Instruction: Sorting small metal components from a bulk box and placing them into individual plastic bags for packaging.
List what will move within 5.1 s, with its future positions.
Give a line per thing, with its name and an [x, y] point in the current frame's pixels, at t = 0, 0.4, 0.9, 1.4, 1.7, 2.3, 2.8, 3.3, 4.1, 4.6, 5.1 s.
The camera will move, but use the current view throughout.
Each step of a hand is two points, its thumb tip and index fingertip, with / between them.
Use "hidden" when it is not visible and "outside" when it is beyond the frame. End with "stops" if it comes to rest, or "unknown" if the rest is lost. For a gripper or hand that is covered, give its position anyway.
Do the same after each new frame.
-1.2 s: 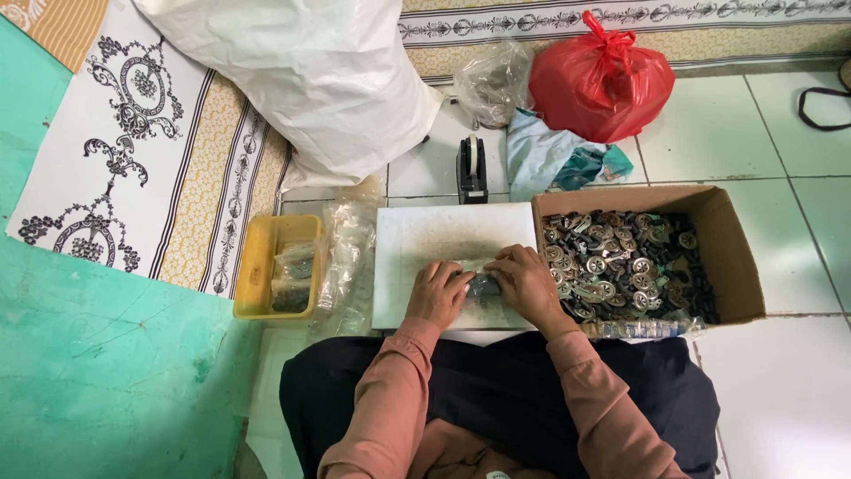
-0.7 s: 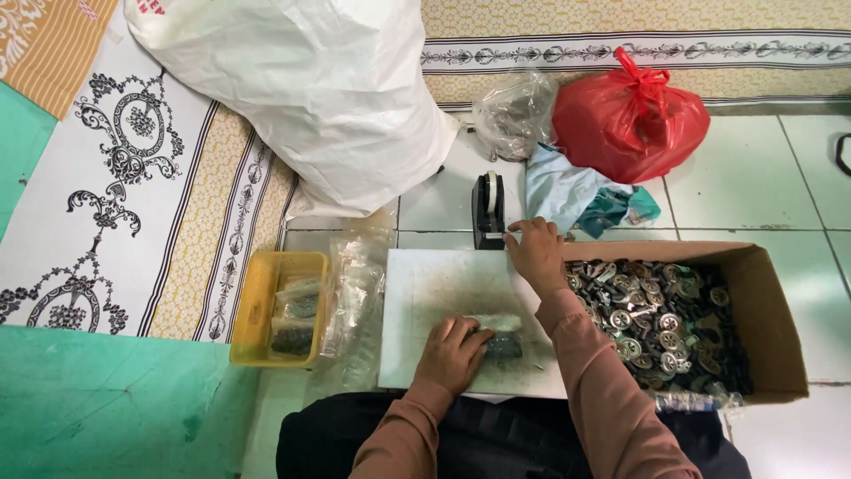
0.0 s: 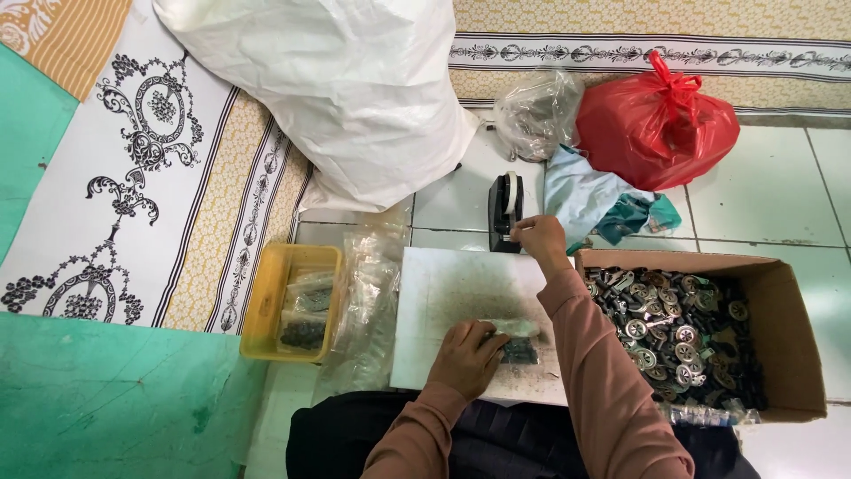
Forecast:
small plastic bag of metal parts: [516, 342] [517, 344] [516, 342] [506, 344] [505, 344] [506, 340] [503, 335] [507, 338] [501, 339] [488, 353] [381, 353]
strip of clear tape: [512, 226] [513, 239] [521, 267] hidden hidden hidden hidden hidden hidden hidden hidden
left hand: [499, 352]/[507, 335] [499, 352]/[507, 336] [503, 347]/[504, 333] [501, 349]/[500, 337] [500, 349]/[500, 338] [499, 352]/[501, 331] [494, 345]/[494, 322] [498, 352]/[499, 328] [507, 333]/[490, 327] [487, 338]/[481, 332] [383, 351]/[367, 325]
right hand: [515, 237]/[516, 232] [522, 247]/[541, 231] [518, 269]/[521, 264] [511, 332]/[513, 330] [509, 332]/[514, 328] [504, 325]/[524, 308] [501, 322]/[519, 302] [508, 317]/[518, 305] [514, 331]/[515, 328] [494, 341]/[499, 339] [397, 353]/[399, 330]

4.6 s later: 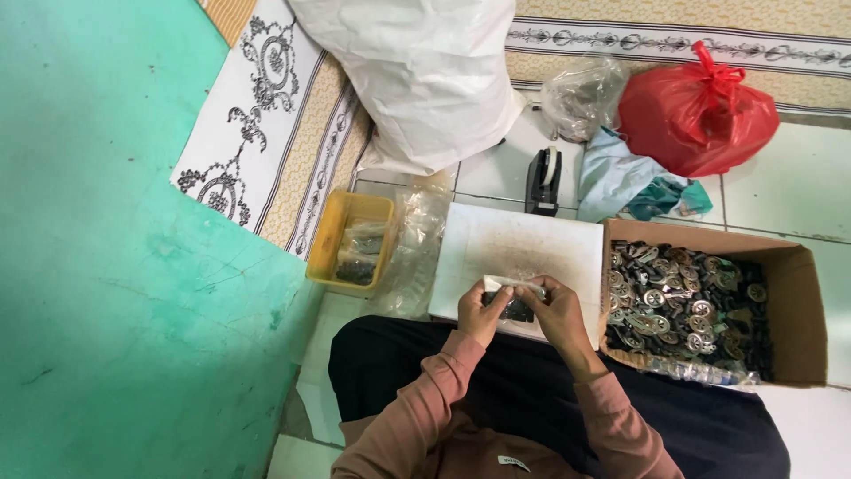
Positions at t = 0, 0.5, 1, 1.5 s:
small plastic bag of metal parts: [513, 298] [420, 292] [360, 245] [351, 244]
left hand: [513, 289]/[508, 286] [420, 293]/[407, 273] [365, 248]/[345, 237] [386, 289]/[387, 279]
right hand: [519, 291]/[524, 291] [433, 295]/[436, 277] [371, 244]/[376, 219] [464, 332]/[457, 327]

